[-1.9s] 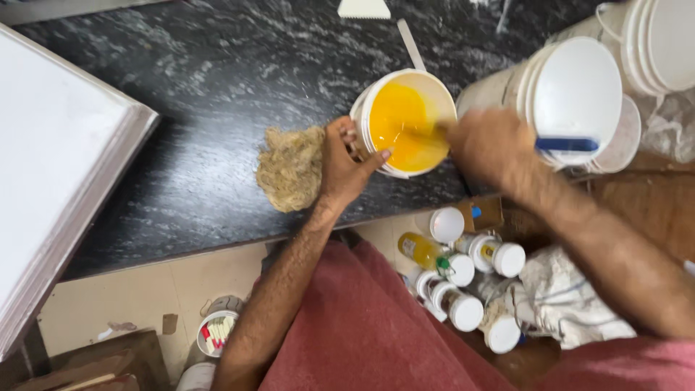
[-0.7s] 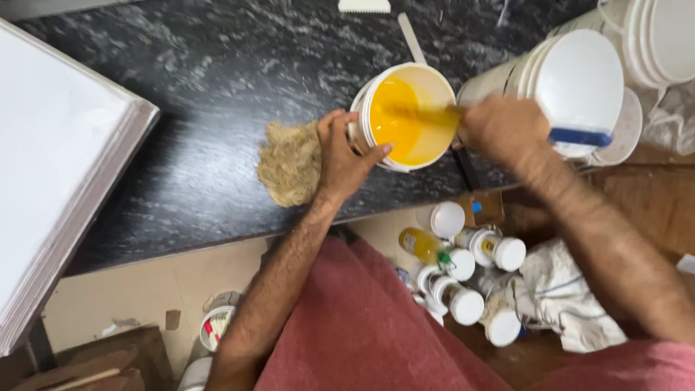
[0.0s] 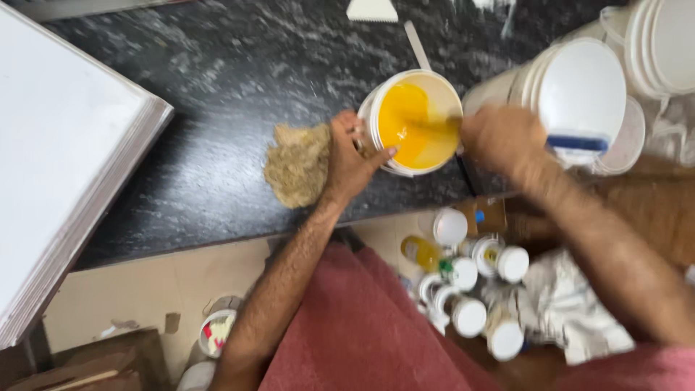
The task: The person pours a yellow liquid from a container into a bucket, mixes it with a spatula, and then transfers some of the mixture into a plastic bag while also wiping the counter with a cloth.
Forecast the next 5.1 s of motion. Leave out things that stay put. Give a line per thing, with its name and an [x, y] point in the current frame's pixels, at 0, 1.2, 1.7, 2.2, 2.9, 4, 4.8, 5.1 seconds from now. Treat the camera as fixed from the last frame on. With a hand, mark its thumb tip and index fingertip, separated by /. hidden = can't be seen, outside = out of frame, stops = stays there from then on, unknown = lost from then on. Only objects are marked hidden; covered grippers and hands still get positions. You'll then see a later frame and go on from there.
small white bucket with yellow label: [412, 122] [420, 118] [419, 124] [417, 132] [418, 130] [419, 130] [418, 133] [422, 139]
long spatula with blue handle: [504, 135] [510, 111] [507, 116] [497, 139] [508, 139] [508, 132] [495, 148] [503, 141]
left hand: [397, 153]/[364, 118] [399, 149]/[377, 114] [402, 154]/[382, 115] [395, 160]/[380, 121] [395, 153]/[379, 113] [397, 154]/[381, 114] [396, 157]/[380, 124] [401, 156]/[388, 145]
right hand: [463, 141]/[456, 136] [473, 140]/[480, 131] [469, 140]/[473, 125] [461, 147]/[456, 136] [464, 138]/[463, 133] [460, 136]/[466, 137] [455, 145]/[450, 137] [463, 144]/[446, 128]

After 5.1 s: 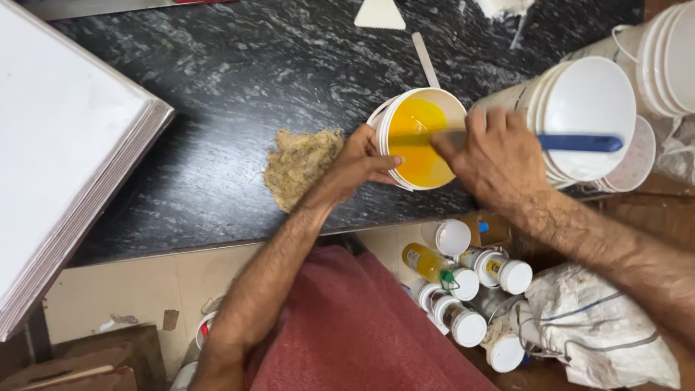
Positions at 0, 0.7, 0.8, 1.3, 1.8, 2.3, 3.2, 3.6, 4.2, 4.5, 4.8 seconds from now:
small white bucket with yellow label: [419, 138] [419, 135] [423, 133] [420, 138] [420, 137] [415, 119] [428, 133] [424, 134] [414, 113] stops
long spatula with blue handle: [503, 141] [512, 133] [511, 166] [516, 138] [506, 138] [530, 123] [511, 173] [507, 136] [512, 147] [490, 168] [507, 150]
left hand: [398, 154]/[384, 143] [414, 185]/[392, 167] [403, 155]/[374, 132] [405, 112]/[389, 114] [399, 115]/[386, 116] [405, 156]/[394, 141] [397, 137]/[382, 132] [397, 141]/[383, 136] [415, 150]/[397, 135] [418, 159]/[398, 143] [418, 163]/[395, 149]
right hand: [461, 144]/[444, 126] [474, 145]/[467, 124] [463, 162]/[460, 152] [475, 148]/[466, 133] [479, 157]/[461, 134] [500, 124]/[494, 103] [470, 169]/[451, 152] [473, 150]/[456, 127] [491, 143]/[480, 127] [465, 177]/[445, 143] [491, 173]/[468, 142]

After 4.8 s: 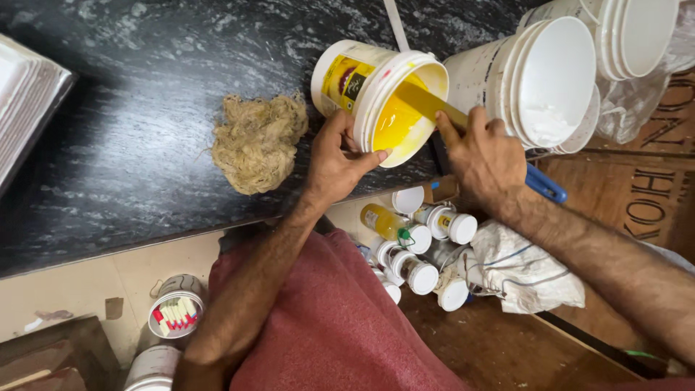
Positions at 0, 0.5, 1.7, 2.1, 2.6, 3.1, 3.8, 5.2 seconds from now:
long spatula with blue handle: [475, 136] [479, 136] [482, 142] [482, 160] [492, 142] [469, 165] [458, 173] [452, 170]
left hand: [385, 153]/[360, 138] [387, 159]/[358, 146] [389, 165]/[361, 151] [390, 168]/[363, 155] [395, 169]/[366, 156] [394, 168]/[367, 154] [394, 169]/[367, 154] [390, 164]/[361, 153]
right hand: [458, 160]/[435, 127] [461, 163]/[434, 129] [460, 180]/[442, 144] [455, 195]/[439, 150] [466, 191]/[447, 156] [447, 187]/[422, 149] [433, 196]/[412, 150] [447, 202]/[422, 149]

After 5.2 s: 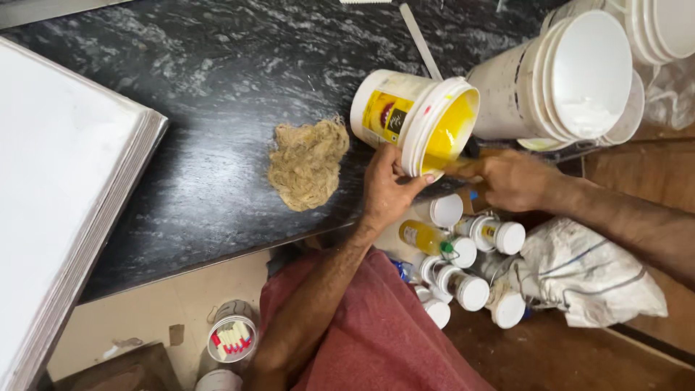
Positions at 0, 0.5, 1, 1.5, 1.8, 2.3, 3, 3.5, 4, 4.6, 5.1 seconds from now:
long spatula with blue handle: [489, 174] [504, 160] [512, 146] [520, 137] [496, 158] [497, 165] [519, 148] [517, 159] [532, 137] [505, 140] [502, 102]
wad of tan fibrous cloth: [307, 163] [307, 163] [307, 163] [307, 163] [307, 163] [307, 163] [307, 163] [307, 163] [307, 163] [307, 163] [283, 106]
left hand: [428, 174]/[400, 167] [424, 171]/[397, 162] [429, 174]/[400, 165] [430, 171]/[403, 163] [429, 170]/[402, 162] [433, 174]/[406, 165] [433, 177]/[406, 169] [433, 177]/[406, 167] [429, 157]/[404, 147] [377, 171]/[360, 158] [289, 88]/[280, 84]
right hand: [487, 204]/[457, 158] [479, 194]/[459, 143] [487, 183]/[451, 143] [491, 179]/[458, 149] [485, 189]/[453, 149] [488, 190]/[454, 150] [495, 187]/[470, 152] [498, 188]/[460, 147] [519, 142]/[499, 116] [475, 133]/[448, 114] [471, 120]/[467, 113]

